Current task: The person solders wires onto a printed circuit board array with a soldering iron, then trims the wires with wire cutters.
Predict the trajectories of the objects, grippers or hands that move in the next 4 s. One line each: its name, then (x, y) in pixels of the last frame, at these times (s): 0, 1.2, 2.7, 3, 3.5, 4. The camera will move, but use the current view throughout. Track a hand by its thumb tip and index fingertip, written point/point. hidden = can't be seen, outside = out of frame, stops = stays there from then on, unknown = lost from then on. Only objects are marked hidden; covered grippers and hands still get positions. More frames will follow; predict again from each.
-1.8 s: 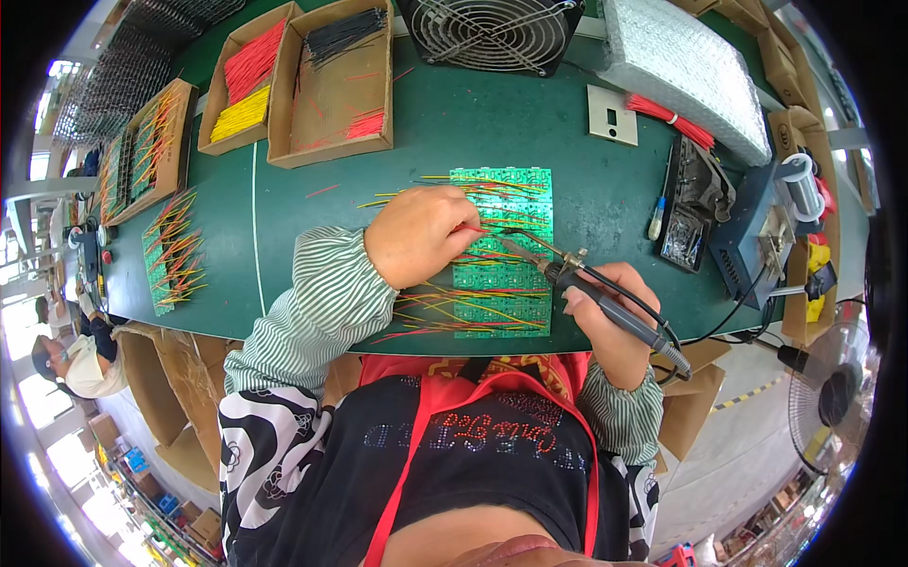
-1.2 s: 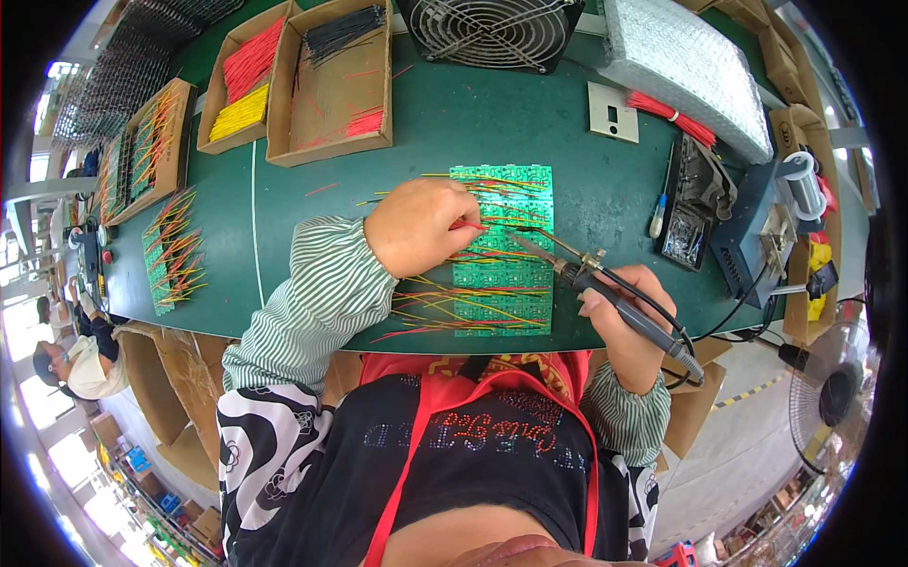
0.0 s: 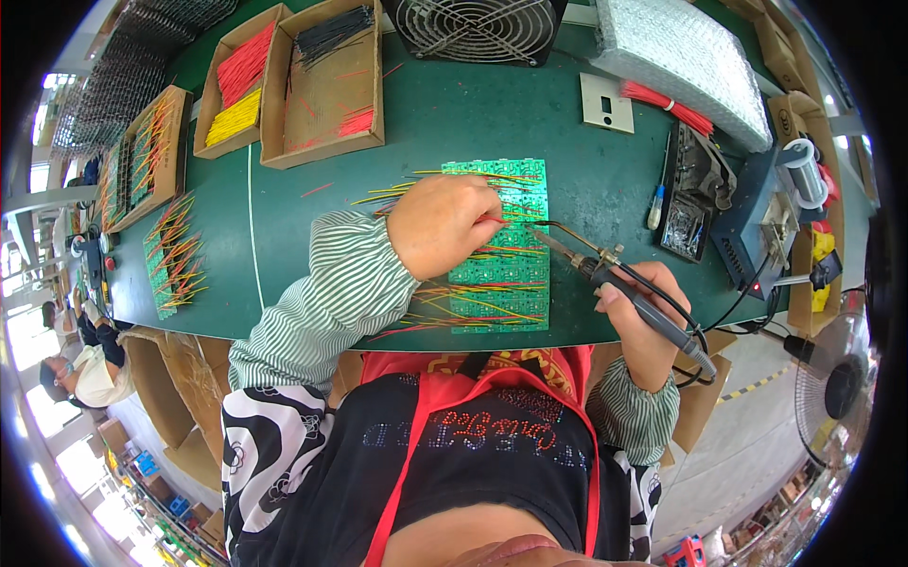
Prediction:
soldering iron with gray handle: (624, 293) (646, 302) (585, 325) (596, 330) (591, 322) (604, 328)
left hand: (497, 225)/(487, 221) (520, 227)/(511, 220) (439, 263)/(432, 260) (461, 265)/(455, 257) (471, 265)/(463, 261) (467, 254)/(457, 249)
right hand: (605, 289)/(614, 277) (627, 294)/(635, 283) (558, 324)/(569, 311) (569, 325)/(582, 313) (564, 319)/(577, 307) (583, 326)/(595, 313)

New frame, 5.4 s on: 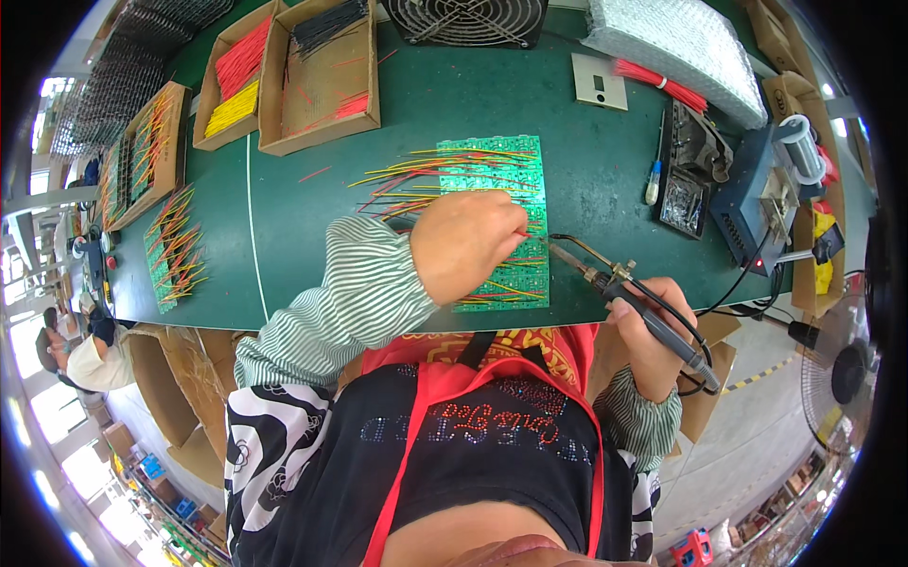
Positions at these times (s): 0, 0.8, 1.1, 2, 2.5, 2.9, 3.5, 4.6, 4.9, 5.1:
soldering iron with gray handle: (638, 310) (640, 312) (636, 330) (571, 327) (581, 325) (594, 333) (593, 328) (615, 334) (625, 337) (631, 341)
left hand: (517, 237)/(508, 232) (519, 240)/(510, 234) (471, 232)/(465, 226) (449, 277)/(440, 272) (449, 278)/(438, 274) (456, 277)/(453, 270) (472, 277)/(465, 269) (498, 276)/(491, 270) (498, 274)/(490, 269) (494, 262)/(487, 253)
right hand: (615, 305)/(626, 293) (621, 309)/(633, 299) (613, 326)/(627, 315) (547, 327)/(559, 315) (556, 326)/(567, 315) (572, 334)/(583, 320) (568, 328)/(579, 314) (589, 329)/(601, 318) (601, 332)/(613, 320) (609, 335)/(620, 324)

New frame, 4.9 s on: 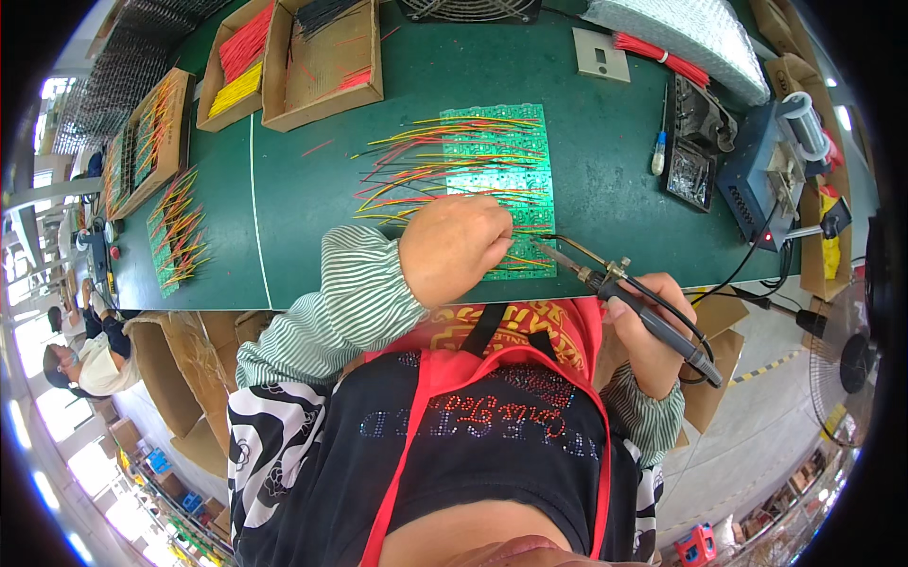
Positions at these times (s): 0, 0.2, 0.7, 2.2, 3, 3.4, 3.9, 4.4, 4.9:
soldering iron with gray handle: (636, 309) (642, 313) (642, 310) (655, 256) (656, 259) (620, 263) (572, 273) (583, 242) (598, 241)
small bunch of short red wires: hidden hidden hidden hidden (385, 66) (363, 54) (358, 75) (356, 45) (345, 71)
left hand: (504, 244)/(495, 240) (499, 231)/(492, 222) (529, 245)/(522, 238) (377, 59)/(370, 55) (385, 76)/(375, 72) (363, 57)/(361, 57) (361, 65)/(360, 63) (363, 52)/(364, 51) (350, 79)/(350, 76)
right hand: (611, 303)/(623, 292) (619, 307)/(631, 296) (620, 304)/(630, 294) (657, 262)/(652, 257) (653, 257)/(658, 243) (604, 268)/(625, 245) (545, 281)/(572, 251) (563, 256)/(581, 221) (584, 255)/(607, 216)

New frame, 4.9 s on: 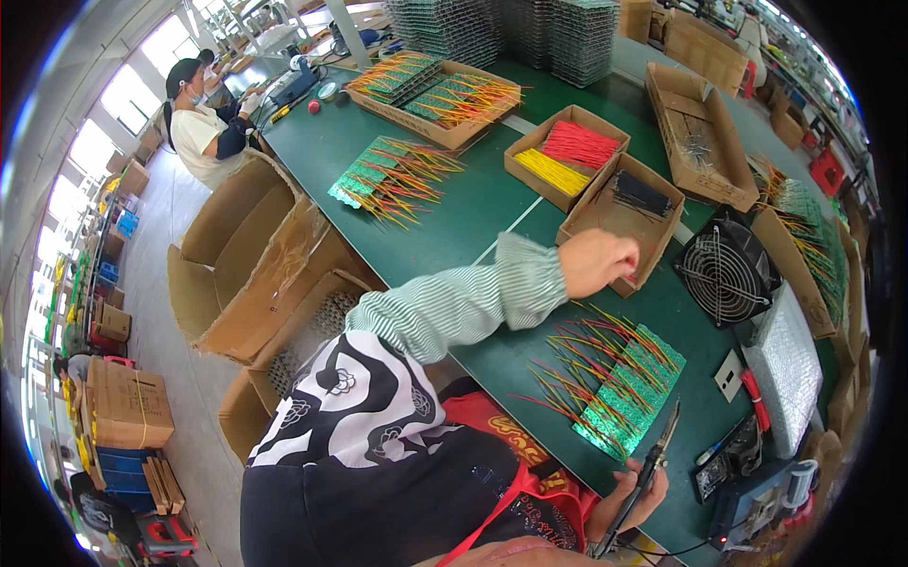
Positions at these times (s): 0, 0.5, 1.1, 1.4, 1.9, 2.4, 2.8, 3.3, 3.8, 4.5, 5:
soldering iron with gray handle: (645, 475) (649, 487) (628, 518) (607, 529) (598, 510) (596, 509) (604, 513) (607, 522) (605, 517) (612, 528) (613, 526)
small bunch of short red wires: (629, 261) (581, 290) (581, 400) (581, 418) (573, 419) (571, 422) (572, 421) (586, 413) (586, 436) (593, 439) (598, 442)
left hand: (628, 270)/(626, 265) (585, 299)/(585, 295) (578, 409)/(579, 401) (576, 422)/(574, 414) (568, 424)/(566, 414) (567, 425)/(564, 417) (569, 425)/(565, 417) (579, 418)/(579, 410) (582, 437)/(580, 430) (595, 426)/(600, 423) (593, 443)/(591, 436)
right hand: (634, 477)/(660, 465) (636, 490)/(661, 478) (618, 516)/(643, 510) (593, 524)/(613, 520) (583, 503)/(598, 499) (584, 500)/(597, 497) (592, 506)/(604, 504) (595, 512)/(609, 510) (595, 509)/(607, 507) (602, 519)/(615, 516) (604, 517)/(616, 516)

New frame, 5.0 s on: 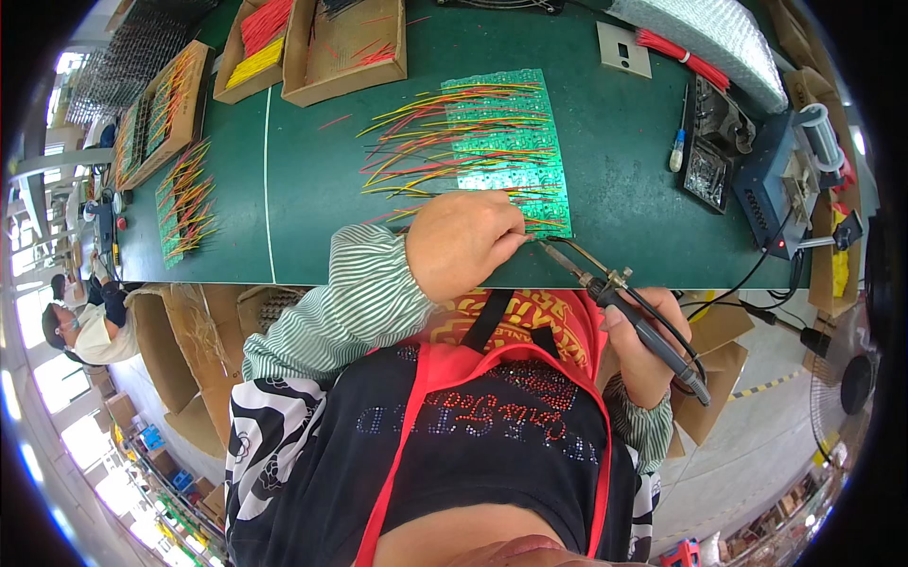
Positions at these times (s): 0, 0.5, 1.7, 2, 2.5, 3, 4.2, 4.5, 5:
soldering iron with gray handle: (630, 315) (640, 318) (655, 314) (662, 293) (651, 275) (669, 263) (652, 217) (651, 216) (663, 220)
green circuit board array with wires: (505, 153) (505, 153) (505, 153) (505, 153) (505, 153) (505, 153) (505, 153) (484, 159) (187, 175)
right hand: (609, 312)/(623, 300) (618, 316)/(634, 302) (641, 313)/(654, 300) (650, 295)/(662, 280) (643, 278)/(649, 253) (660, 262)/(673, 249) (640, 217)/(658, 202) (636, 210)/(653, 196) (648, 209)/(661, 196)

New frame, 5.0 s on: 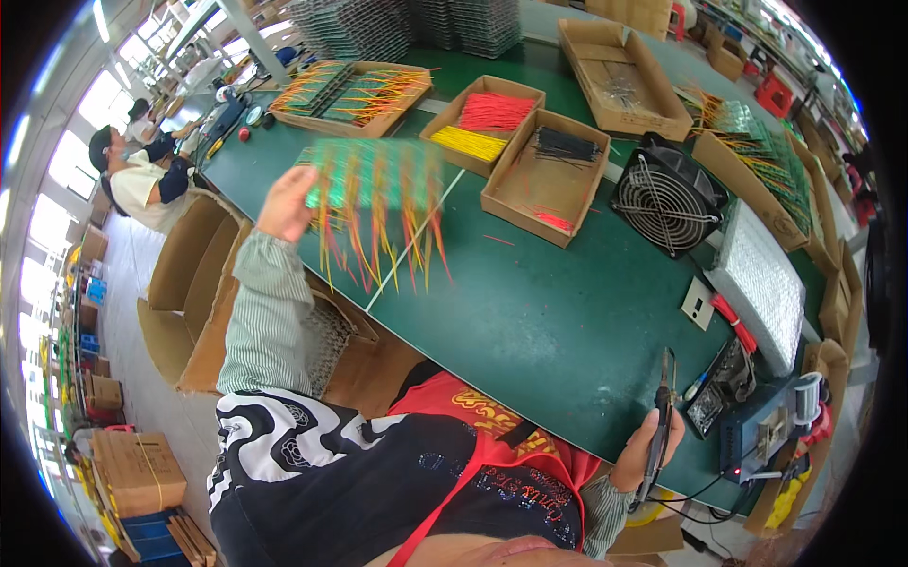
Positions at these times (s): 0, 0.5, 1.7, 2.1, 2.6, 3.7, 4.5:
green circuit board array with wires: (372, 174) (301, 175) hidden hidden hidden hidden hidden
left hand: (315, 171)/(324, 172) (258, 208)/(254, 218) (361, 97)/(333, 111) (351, 97)/(326, 111) (362, 98)/(334, 111) (362, 87)/(336, 99) (358, 94)/(333, 104)

